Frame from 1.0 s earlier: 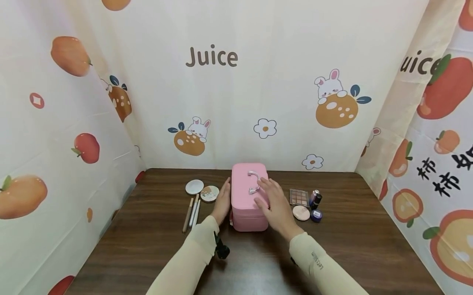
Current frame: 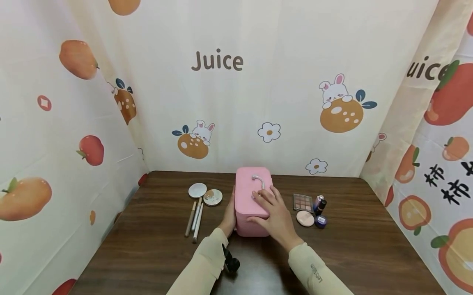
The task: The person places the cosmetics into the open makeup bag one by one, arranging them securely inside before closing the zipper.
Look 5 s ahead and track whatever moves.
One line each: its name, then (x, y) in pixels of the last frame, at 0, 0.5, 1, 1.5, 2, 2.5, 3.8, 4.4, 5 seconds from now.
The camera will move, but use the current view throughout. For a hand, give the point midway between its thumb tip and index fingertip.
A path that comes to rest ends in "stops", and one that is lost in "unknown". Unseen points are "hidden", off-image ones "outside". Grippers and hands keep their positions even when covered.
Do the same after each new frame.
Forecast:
pink makeup bag with hinged lid: (253, 202) (255, 200) (256, 199) (257, 199) (256, 198) (258, 199) (269, 200) stops
right hand: (250, 208) (254, 205) (258, 202) (267, 197) (265, 193) (269, 193) (303, 200) (308, 209) (308, 213)

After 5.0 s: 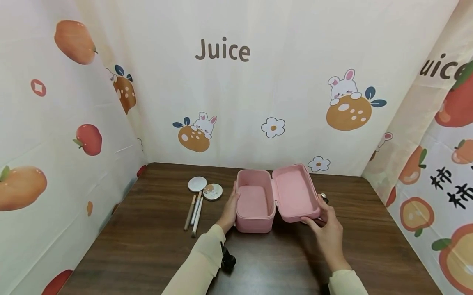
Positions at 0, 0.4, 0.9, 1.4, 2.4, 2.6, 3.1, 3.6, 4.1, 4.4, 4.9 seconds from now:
brown cosmetic pencil: (190, 213) (190, 213) (190, 213) (190, 213) (191, 213) (190, 211) (210, 195) (243, 188) (261, 195) (263, 199) (264, 203)
left hand: (236, 186) (237, 187) (226, 185) (194, 200) (194, 200) (193, 197) (213, 181) (245, 172) (263, 179) (265, 188) (266, 194)

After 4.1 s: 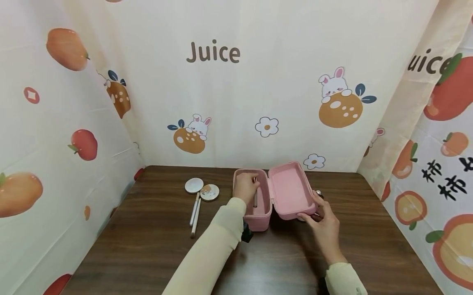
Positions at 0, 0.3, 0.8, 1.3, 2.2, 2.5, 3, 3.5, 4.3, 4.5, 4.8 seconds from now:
brown cosmetic pencil: (256, 193) (258, 198) (259, 202) (261, 202) stops
left hand: (258, 178) (260, 187) (262, 193) (261, 193) (262, 193) (262, 193) (261, 188) (262, 174) (195, 192) (197, 197) (198, 198)

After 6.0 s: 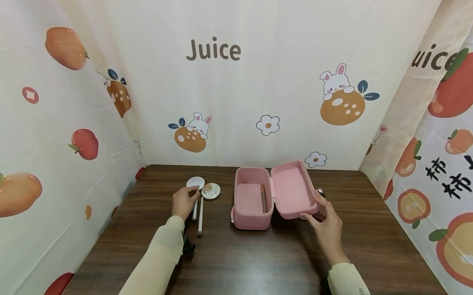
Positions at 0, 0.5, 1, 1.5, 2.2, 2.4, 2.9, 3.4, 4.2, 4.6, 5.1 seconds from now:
silver-white cosmetic pencil with rose-gold tip: (196, 204) (213, 186) (240, 181) (261, 190) (260, 199) stops
left hand: (198, 191) (216, 173) (244, 167) (263, 175) (262, 187) (262, 189) (262, 192) (260, 192) (259, 193) (259, 191) (252, 161)

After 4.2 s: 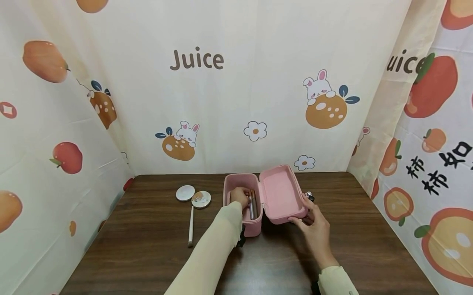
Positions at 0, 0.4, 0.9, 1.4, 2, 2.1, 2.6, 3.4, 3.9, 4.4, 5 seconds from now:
white makeup brush: (191, 225) (191, 225) (191, 225) (191, 225) (189, 227) (189, 227) (188, 227) (207, 200) (244, 193) (250, 200) (253, 204)
left hand: (249, 198) (249, 196) (240, 167) (185, 197) (194, 215) (195, 216) (194, 219) (211, 191) (247, 182) (251, 191) (254, 196)

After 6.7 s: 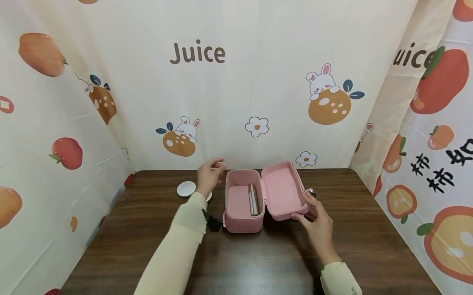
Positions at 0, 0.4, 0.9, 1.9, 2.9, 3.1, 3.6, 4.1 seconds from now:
round white compact with orange pattern: (207, 197) (207, 197) (202, 195) (203, 194) (239, 176) (242, 181) (243, 191) (243, 194)
left hand: (226, 165) (194, 191) (204, 194) (204, 194) (241, 176) (244, 181) (243, 190) (241, 193)

